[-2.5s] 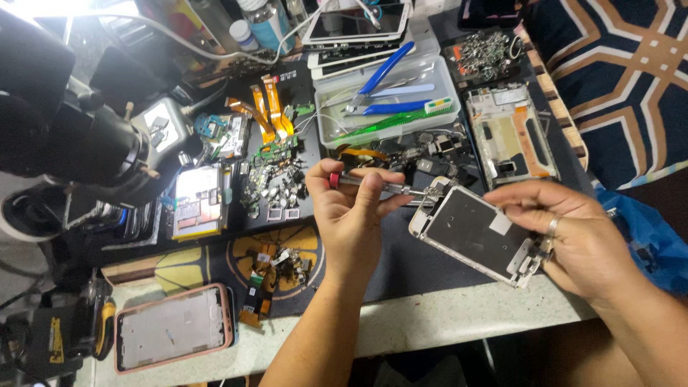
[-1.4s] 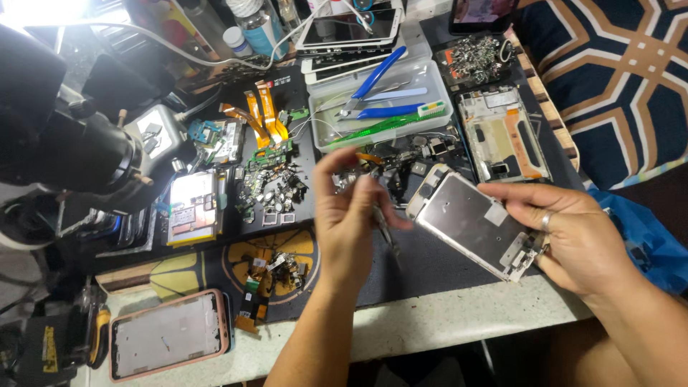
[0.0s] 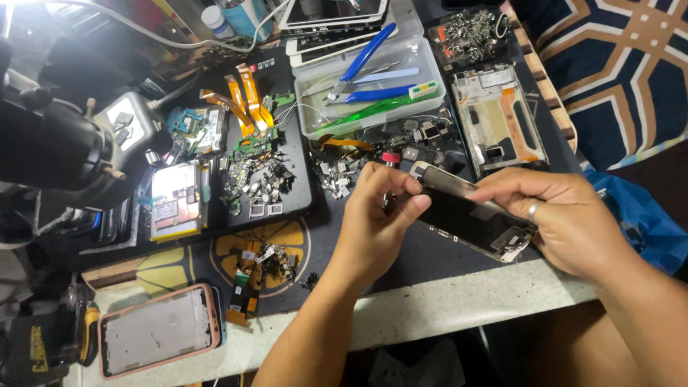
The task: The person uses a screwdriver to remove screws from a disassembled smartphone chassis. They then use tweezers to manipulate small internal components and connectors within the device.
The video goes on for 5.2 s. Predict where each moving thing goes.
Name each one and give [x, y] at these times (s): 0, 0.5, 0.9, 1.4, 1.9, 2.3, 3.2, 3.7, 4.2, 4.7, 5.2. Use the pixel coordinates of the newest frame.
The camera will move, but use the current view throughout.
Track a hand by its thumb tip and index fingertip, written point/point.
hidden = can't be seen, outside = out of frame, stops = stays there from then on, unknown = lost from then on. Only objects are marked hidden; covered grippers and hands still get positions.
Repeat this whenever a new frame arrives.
smartphone screen assembly with metal backplate: [471, 214] [474, 226] [473, 220] [471, 212] [469, 207] [471, 207] [463, 200] [464, 204] [469, 225] [457, 219] [462, 217]
silver precision screwdriver with red cap: [387, 196] [390, 193] [375, 182] [369, 180] [373, 179] [373, 179] [370, 189] [368, 192] [417, 225] [418, 236] [418, 236]
left hand: [428, 202]/[416, 194] [433, 208]/[415, 207] [424, 199]/[411, 204] [424, 194]/[408, 196] [429, 199]/[414, 199] [433, 206]/[419, 200] [424, 195]/[406, 186] [426, 200]/[408, 192] [426, 237]/[443, 226] [424, 249]/[436, 244] [423, 243]/[447, 236]
right hand: [504, 208]/[481, 197] [504, 202]/[478, 198] [514, 181]/[479, 192] [536, 157]/[486, 185] [551, 163]/[495, 190] [553, 173]/[499, 195] [525, 193]/[492, 201] [529, 192]/[497, 200] [509, 211]/[477, 226] [507, 203]/[476, 218] [511, 192]/[479, 205]

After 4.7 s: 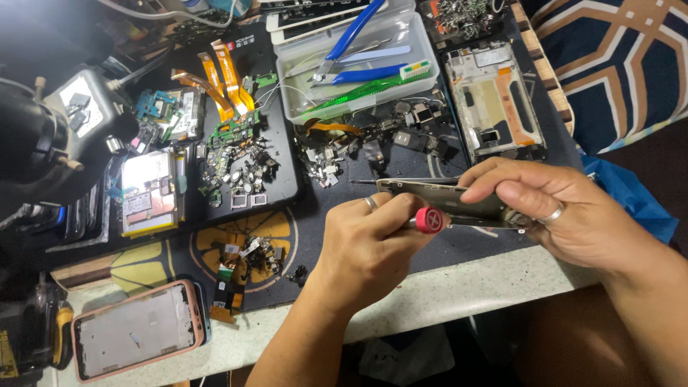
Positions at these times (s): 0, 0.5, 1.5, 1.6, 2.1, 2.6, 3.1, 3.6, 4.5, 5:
smartphone screen assembly with metal backplate: [454, 204] [459, 202] [479, 223] [480, 227] [459, 225] [458, 239] [456, 230] [450, 226] [455, 223] [457, 225]
silver precision screwdriver with red cap: [414, 224] [414, 224] [401, 198] [402, 201] [388, 194] [395, 199] [388, 193] [354, 184] [402, 232] [408, 234]
left hand: [420, 237]/[434, 232] [419, 231]/[446, 223] [455, 276]/[450, 197] [451, 291]/[453, 201] [436, 270]/[432, 211] [431, 276]/[428, 225] [425, 261]/[420, 221] [390, 187]/[386, 139] [390, 228]/[392, 211] [402, 231]/[399, 209]
right hand: [505, 186]/[472, 202] [509, 174]/[474, 188] [529, 145]/[477, 187] [524, 147]/[478, 184] [511, 224]/[464, 188] [478, 272]/[451, 227] [472, 256]/[446, 222] [464, 251]/[446, 227] [469, 237]/[452, 225] [468, 238]/[454, 224]

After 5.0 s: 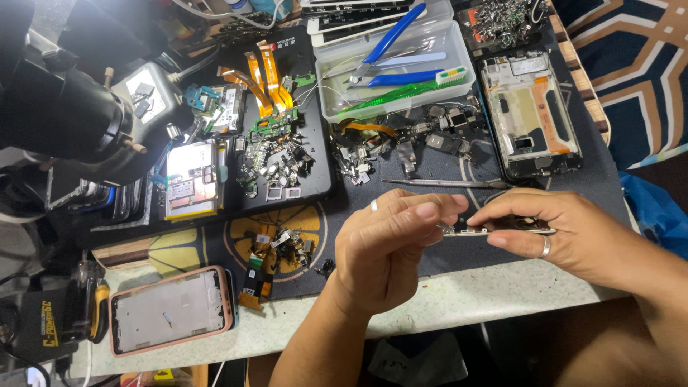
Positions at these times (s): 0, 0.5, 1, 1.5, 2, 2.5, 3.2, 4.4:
smartphone screen assembly with metal backplate: [479, 228] [484, 237] [481, 247] [489, 251] [480, 249] [474, 252] [486, 246] [477, 242]
left hand: [430, 224]/[430, 200] [449, 230]/[461, 206] [448, 227]/[465, 198] [448, 234]/[478, 207] [464, 228]/[463, 198] [453, 230]/[452, 201] [467, 237]/[480, 206] [467, 227]/[469, 181]
right hand: [490, 241]/[476, 227] [486, 255]/[472, 229] [474, 262]/[462, 237] [482, 259]/[479, 242] [479, 257]/[475, 238] [470, 270]/[462, 237] [460, 259]/[461, 233] [458, 254]/[445, 230]

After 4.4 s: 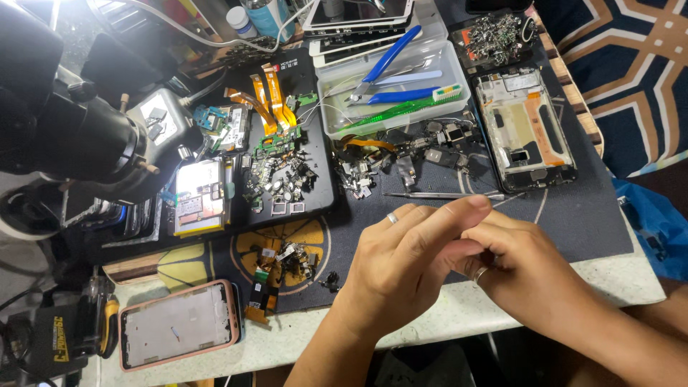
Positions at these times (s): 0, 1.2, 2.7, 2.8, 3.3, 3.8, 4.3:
smartphone screen assembly with metal backplate: [480, 256] [476, 261] [482, 254] [484, 258] [479, 255] [454, 257] [496, 244]
silver precision screwdriver with red cap: hidden hidden hidden hidden [426, 246] [391, 203] [439, 224]
left hand: [470, 243]/[470, 202] [460, 246]/[465, 215] [463, 249]/[457, 218] [468, 249]/[456, 212] [463, 246]/[447, 208] [412, 203]/[356, 156] [465, 246]/[455, 226]
right hand: [461, 268]/[448, 244] [460, 268]/[458, 250] [459, 268]/[465, 249] [462, 270]/[460, 251] [457, 267]/[456, 250] [453, 273]/[451, 254] [496, 260]/[503, 241]

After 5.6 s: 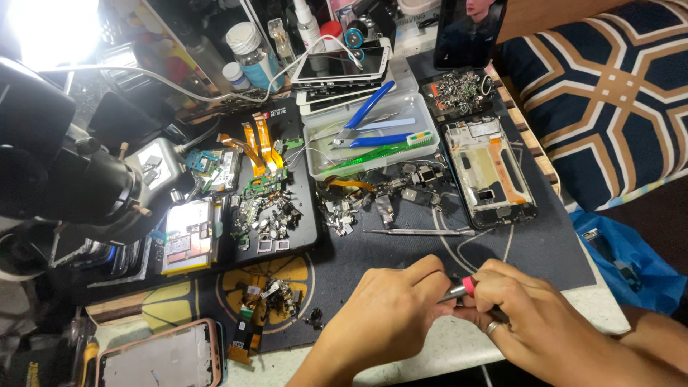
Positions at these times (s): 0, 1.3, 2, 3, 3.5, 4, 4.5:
smartphone screen assembly with metal backplate: [464, 304] [454, 246] [454, 258] [444, 247] [452, 226] [447, 231] [450, 233]
silver precision screwdriver with red cap: [447, 295] [383, 239] [382, 243] [368, 254] [354, 231] [358, 233] [361, 232]
left hand: [451, 311]/[436, 299] [441, 265]/[422, 200] [439, 296]/[424, 206] [426, 299]/[408, 204] [394, 230]/[400, 215] [399, 240]/[395, 208] [401, 247]/[402, 215]
right hand: [473, 316]/[477, 293] [438, 297]/[461, 213] [437, 308]/[442, 225] [462, 285]/[472, 212] [483, 254]/[489, 200] [475, 263]/[478, 205] [478, 266]/[478, 204]

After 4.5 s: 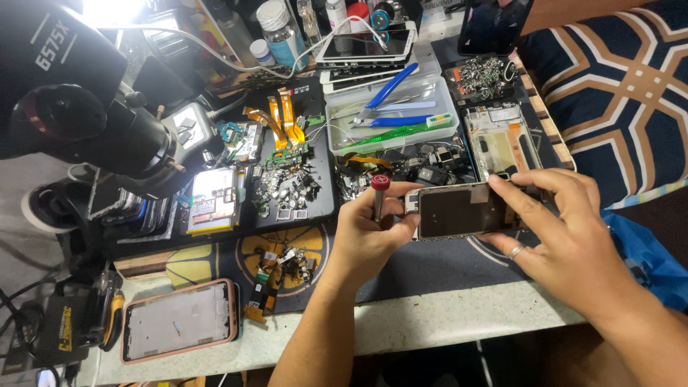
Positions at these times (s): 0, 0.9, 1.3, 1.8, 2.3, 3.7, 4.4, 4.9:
smartphone screen assembly with metal backplate: [464, 211] [464, 213] [469, 194] [467, 183] [482, 192] [449, 247] [450, 254] [445, 252]
silver precision screwdriver with red cap: [378, 205] [379, 207] [373, 199] [375, 201] [393, 230] [418, 283] [427, 295] [393, 292]
left hand: [415, 221]/[419, 191] [417, 221]/[422, 193] [409, 211]/[407, 181] [412, 207]/[409, 185] [419, 213]/[421, 194] [458, 308]/[434, 277] [466, 310]/[441, 287] [446, 299]/[426, 279]
right hand: [489, 245]/[494, 182] [488, 245]/[492, 181] [497, 222]/[529, 157] [499, 213]/[526, 155] [520, 230]/[556, 178] [466, 256]/[473, 241] [464, 263]/[471, 245] [464, 262]/[470, 246]

